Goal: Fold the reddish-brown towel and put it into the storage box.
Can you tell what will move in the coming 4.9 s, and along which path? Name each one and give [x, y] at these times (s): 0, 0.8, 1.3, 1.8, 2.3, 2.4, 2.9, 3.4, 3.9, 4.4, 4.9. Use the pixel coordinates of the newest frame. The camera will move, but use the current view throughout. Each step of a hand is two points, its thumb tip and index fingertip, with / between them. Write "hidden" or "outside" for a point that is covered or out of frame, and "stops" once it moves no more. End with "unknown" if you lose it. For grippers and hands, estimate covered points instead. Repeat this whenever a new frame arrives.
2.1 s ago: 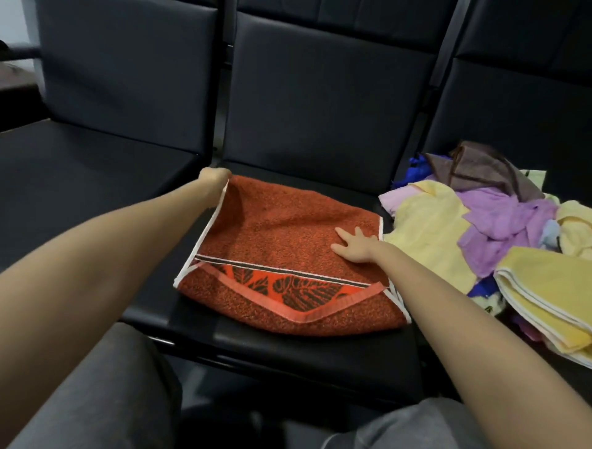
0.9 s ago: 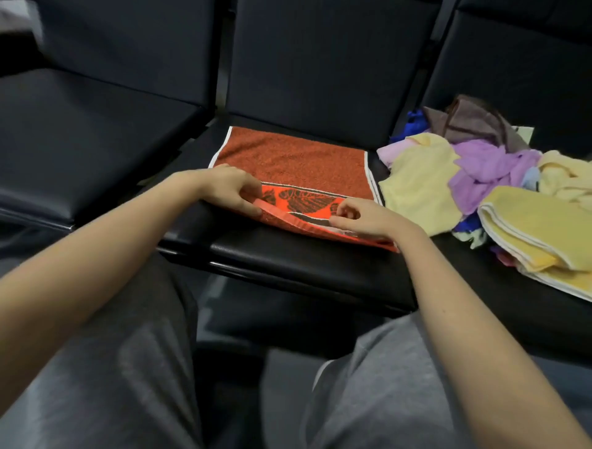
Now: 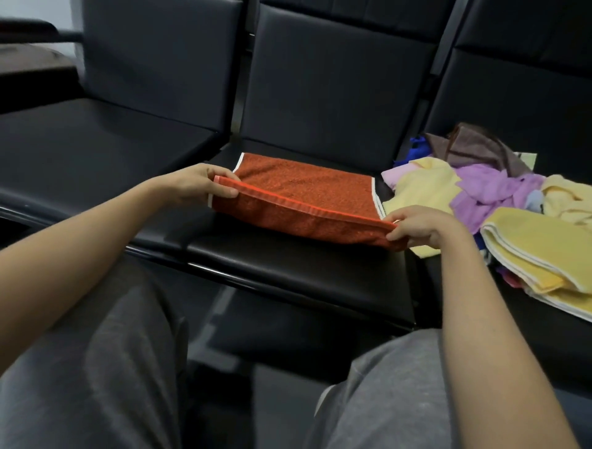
reddish-brown towel: [308, 202] [313, 209] [287, 184] [283, 194] [292, 197] [296, 202] [310, 188] [311, 203] [310, 206] [328, 203] [445, 224]
left hand: [245, 199]/[244, 191] [269, 171]/[266, 145] [281, 189]/[271, 177] [246, 183]/[249, 172] [247, 222]/[271, 218] [255, 229]/[270, 227] [288, 162]/[274, 167] [287, 189]/[279, 182] [300, 189]/[287, 188] [310, 185]/[314, 190] [418, 188]/[427, 196]
right hand: [386, 239]/[376, 233] [370, 190]/[381, 178] [317, 189]/[313, 182] [315, 229]/[318, 197] [321, 232]/[310, 223] [333, 236]/[325, 238] [352, 181]/[348, 191] [346, 211]/[344, 210] [325, 196]/[332, 205] [354, 191]/[351, 196] [483, 210]/[470, 210]

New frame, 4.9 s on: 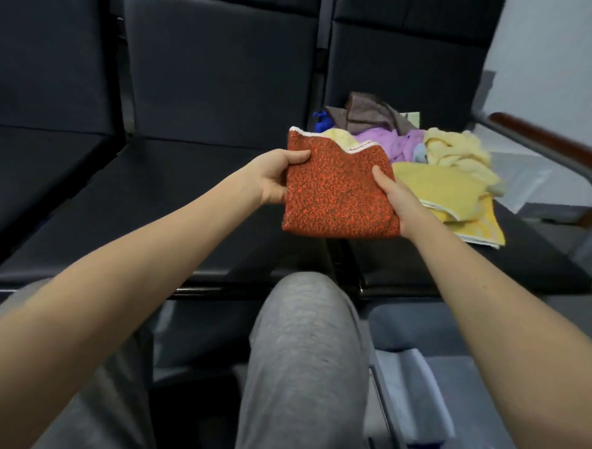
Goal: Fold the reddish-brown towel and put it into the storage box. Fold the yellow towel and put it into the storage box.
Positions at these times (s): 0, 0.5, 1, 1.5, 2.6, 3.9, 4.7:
reddish-brown towel: [339, 189] [490, 307] [431, 394] [426, 378] [426, 378] [426, 378] hidden
yellow towel with white trim: [446, 199] [446, 199] [446, 199] [446, 199] [435, 204] [342, 187] [243, 130]
left hand: [313, 160]/[322, 166] [460, 280]/[473, 284] [415, 360]/[392, 356] [439, 317]/[447, 315] [388, 193]/[385, 185] [300, 168]/[302, 167] [178, 58]/[178, 48]
right hand: [372, 169]/[364, 172] [510, 294]/[503, 282] [449, 359]/[456, 356] [433, 315]/[444, 332] [431, 200]/[426, 193] [401, 103]/[383, 96] [304, 61]/[295, 46]

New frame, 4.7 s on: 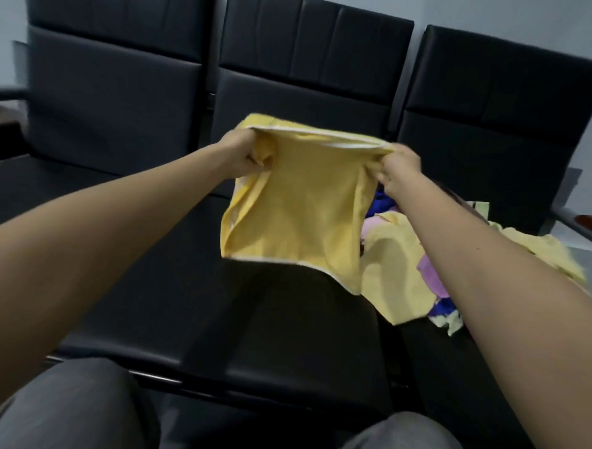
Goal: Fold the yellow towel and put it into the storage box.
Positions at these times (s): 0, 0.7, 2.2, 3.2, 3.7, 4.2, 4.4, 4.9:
yellow towel with white trim: [303, 204] [274, 287] [280, 289] [272, 271] [253, 255] [265, 281] [260, 288] [271, 289]
left hand: [262, 148]/[263, 138] [189, 283]/[202, 282] [275, 262]/[280, 249] [226, 228]/[227, 213] [249, 246]/[249, 236] [241, 263]/[244, 262] [223, 272]/[235, 269] [222, 293]/[246, 273]
right hand: [382, 159]/[375, 146] [371, 316]/[358, 314] [301, 259]/[304, 259] [336, 235]/[337, 223] [308, 259]/[308, 239] [294, 290]/[298, 259] [294, 311]/[296, 264] [305, 296]/[291, 281]

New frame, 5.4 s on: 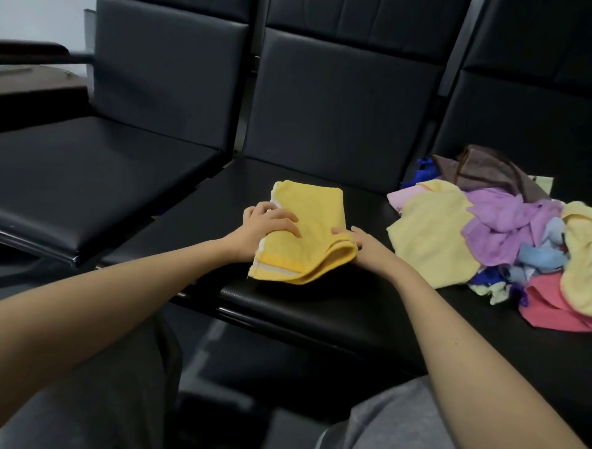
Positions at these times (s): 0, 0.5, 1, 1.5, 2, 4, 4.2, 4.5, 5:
yellow towel with white trim: [305, 231] [323, 204] [316, 239] [317, 239] [327, 246] outside outside outside outside
left hand: [294, 250]/[302, 235] [307, 199]/[303, 191] [287, 220]/[281, 222] [290, 218]/[281, 217] [328, 225]/[325, 206] outside outside unknown
right hand: [331, 252]/[326, 233] [355, 197]/[348, 206] [344, 231]/[356, 236] [343, 240]/[355, 241] [343, 221]/[370, 219] outside outside outside outside

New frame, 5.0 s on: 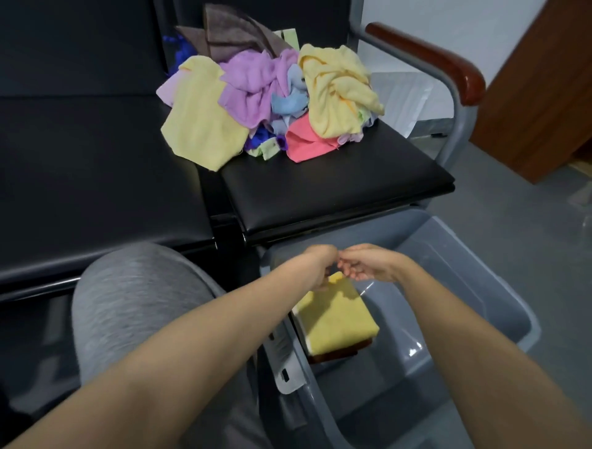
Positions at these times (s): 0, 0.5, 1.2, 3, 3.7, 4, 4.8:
pale yellow towel: [204, 116] [204, 116] [196, 106] [157, 39] [92, 124] [81, 144] [23, 135]
left hand: [333, 262]/[336, 264] [290, 132]/[292, 131] [243, 98]/[245, 99] [127, 96]/[148, 65] [7, 59]/[25, 55] [42, 134]/[43, 93] [43, 140]/[16, 110]
right hand: [334, 257]/[337, 267] [294, 128]/[291, 137] [264, 122]/[268, 116] unknown

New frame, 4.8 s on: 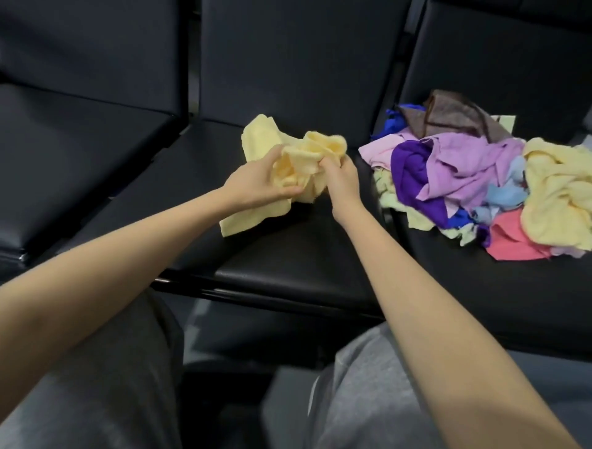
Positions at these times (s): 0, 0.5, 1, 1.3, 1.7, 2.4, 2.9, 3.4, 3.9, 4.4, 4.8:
pale yellow towel: [280, 169] [276, 190] [278, 195] [275, 190] [271, 190] [269, 186] [266, 174] [264, 194] [286, 189] [280, 185] [298, 162]
left hand: [303, 181]/[291, 153] [293, 154]/[296, 162] [316, 180]/[294, 180] [279, 163]/[286, 159] [291, 192]/[291, 185] [245, 164]/[251, 145] [229, 143]/[255, 123] [297, 199]/[302, 179] [273, 171]/[287, 176] [255, 187]/[263, 189] [242, 139]/[246, 148]
right hand: [321, 160]/[318, 152] [308, 168]/[325, 137] [299, 178]/[301, 188] [304, 171]/[294, 163] [319, 171]/[301, 166] [305, 188]/[305, 178] [342, 163]/[328, 163] [299, 194]/[267, 142] [330, 212]/[319, 176] [305, 216]/[317, 207] [327, 131]/[320, 130]

